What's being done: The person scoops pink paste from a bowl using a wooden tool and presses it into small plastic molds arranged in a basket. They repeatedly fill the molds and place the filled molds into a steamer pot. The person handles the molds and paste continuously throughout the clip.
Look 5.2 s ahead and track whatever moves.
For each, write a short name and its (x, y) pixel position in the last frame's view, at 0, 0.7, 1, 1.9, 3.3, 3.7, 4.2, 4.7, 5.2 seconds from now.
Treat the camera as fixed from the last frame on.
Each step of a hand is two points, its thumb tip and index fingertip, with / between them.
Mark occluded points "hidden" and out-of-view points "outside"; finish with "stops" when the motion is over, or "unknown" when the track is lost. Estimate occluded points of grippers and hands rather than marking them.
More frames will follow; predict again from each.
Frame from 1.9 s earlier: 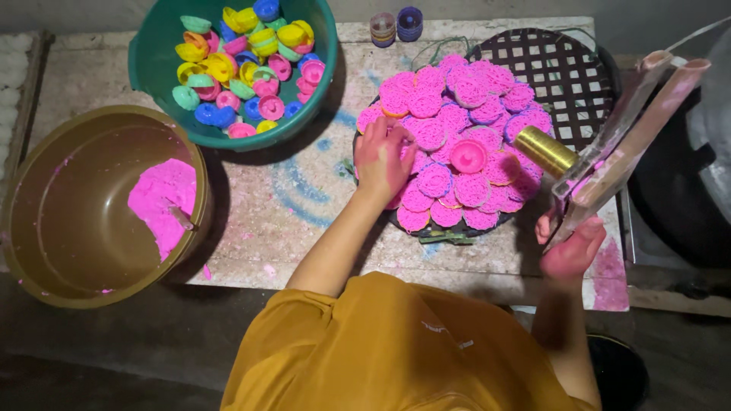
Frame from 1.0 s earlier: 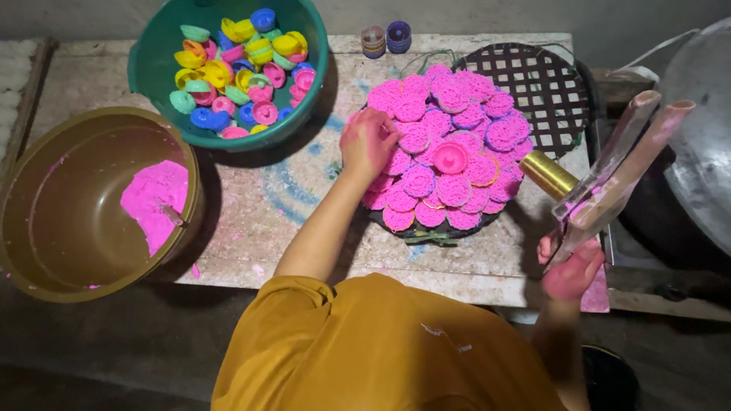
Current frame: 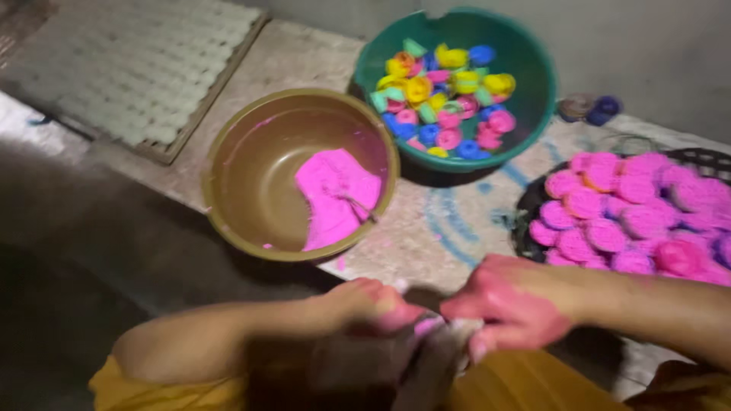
wooden dough press with brass nozzle: (432, 348) (287, 217) (288, 201) (286, 215) (250, 161) (284, 181) (250, 163) (253, 149) (290, 165)
paste-covered metal spoon: (359, 208) (359, 208) (360, 196) (363, 162) (368, 169) (339, 173) (306, 178) (324, 184) (358, 153)
left hand: (416, 348)/(423, 338) (277, 237)/(303, 231) (303, 217)/(302, 208) (304, 228)/(296, 212) (219, 158)/(233, 143) (310, 175)/(299, 146) (259, 152)/(230, 136) (253, 144)/(223, 121) (295, 157)/(271, 128)
right hand: (472, 351)/(472, 317) (339, 129)/(322, 120) (379, 179)/(381, 168) (384, 164)/(367, 165) (380, 160)/(366, 158) (321, 175)/(302, 162) (328, 184)/(308, 165) (342, 184)/(327, 171) (354, 136)/(351, 133)

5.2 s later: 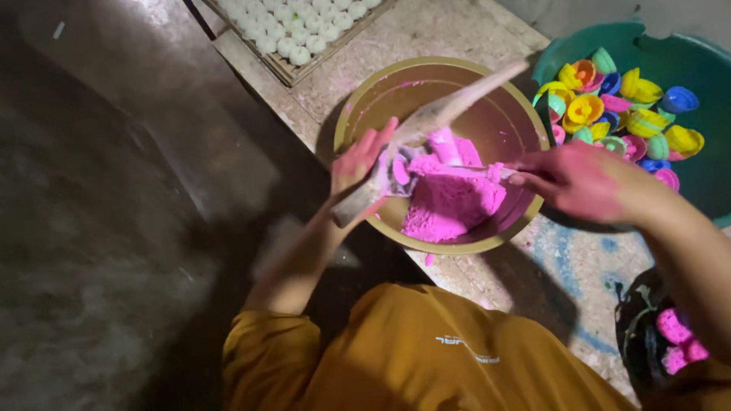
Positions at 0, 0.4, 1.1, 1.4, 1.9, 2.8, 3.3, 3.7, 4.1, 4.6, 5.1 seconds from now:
wooden dough press with brass nozzle: (394, 162) (352, 143) (581, 307) (597, 406) outside outside outside outside outside outside outside
paste-covered metal spoon: (471, 172) (449, 166) (410, 177) stops
left hand: (402, 154)/(391, 113) (365, 158)/(355, 140) (567, 350)/(605, 318) outside outside outside outside outside outside outside (702, 370)/outside
right hand: (502, 179)/(492, 167) (487, 211)/(481, 181) outside outside outside outside outside outside outside outside outside

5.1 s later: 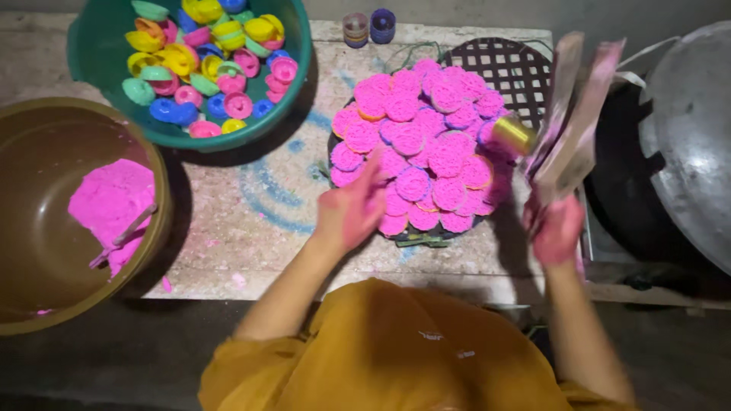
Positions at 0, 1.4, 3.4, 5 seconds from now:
wooden dough press with brass nozzle: (562, 148) (274, 234) stops
large metal pot lid: (691, 137) (691, 137) outside outside
left hand: (378, 195)/(374, 147) (478, 282)/(478, 281) outside (678, 95)/(660, 109)
right hand: (564, 201)/(540, 200) (561, 333)/(565, 336) outside outside

